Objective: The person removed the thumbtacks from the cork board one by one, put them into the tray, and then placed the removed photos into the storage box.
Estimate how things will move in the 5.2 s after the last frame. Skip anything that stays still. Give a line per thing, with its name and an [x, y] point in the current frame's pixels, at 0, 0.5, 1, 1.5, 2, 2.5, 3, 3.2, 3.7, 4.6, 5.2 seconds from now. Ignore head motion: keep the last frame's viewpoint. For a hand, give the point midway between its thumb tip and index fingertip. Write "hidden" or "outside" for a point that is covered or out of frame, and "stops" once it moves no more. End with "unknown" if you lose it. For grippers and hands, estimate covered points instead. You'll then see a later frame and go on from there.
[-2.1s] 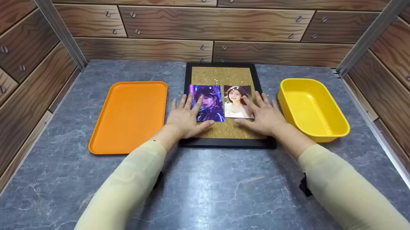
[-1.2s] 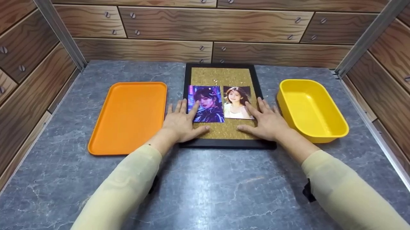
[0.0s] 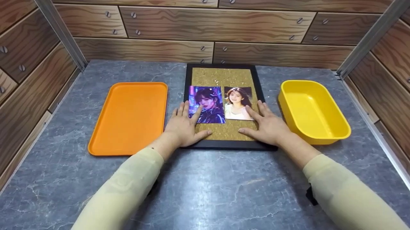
black-framed cork board: [224, 103] [224, 107] [224, 109] [224, 112] [224, 114] [224, 116] [225, 119] stops

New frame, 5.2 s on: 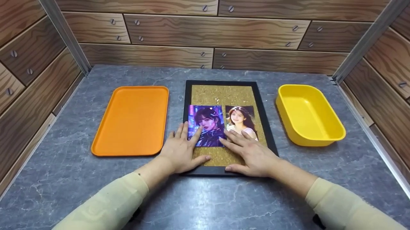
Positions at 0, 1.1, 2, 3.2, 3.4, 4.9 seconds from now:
left hand: [212, 143] [216, 116] [219, 99] [220, 104] [220, 106] [220, 111]

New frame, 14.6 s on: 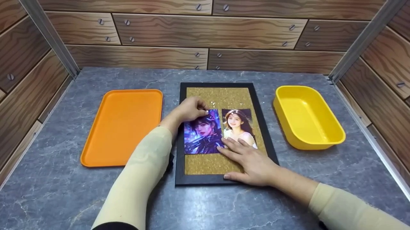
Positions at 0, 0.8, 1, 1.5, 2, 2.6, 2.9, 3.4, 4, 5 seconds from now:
small metal thumbtack: [207, 111] [208, 111] [208, 111] [209, 107] [208, 100] [204, 90] [203, 87] [190, 83] [166, 83] [145, 94]
left hand: [214, 116] [215, 115] [215, 115] [215, 111] [214, 104] [210, 95] [209, 91] [197, 87] [174, 87] [153, 98]

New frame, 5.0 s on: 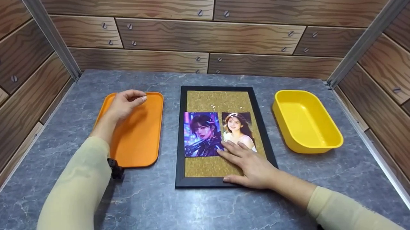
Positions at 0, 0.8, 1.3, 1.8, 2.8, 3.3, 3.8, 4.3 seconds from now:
small metal thumbtack: [146, 97] [144, 107] [146, 110] [148, 114] [149, 117] [150, 117] [149, 117] hidden
left hand: [154, 101] [153, 110] [155, 113] [156, 116] [157, 119] [158, 120] [158, 119] [158, 115]

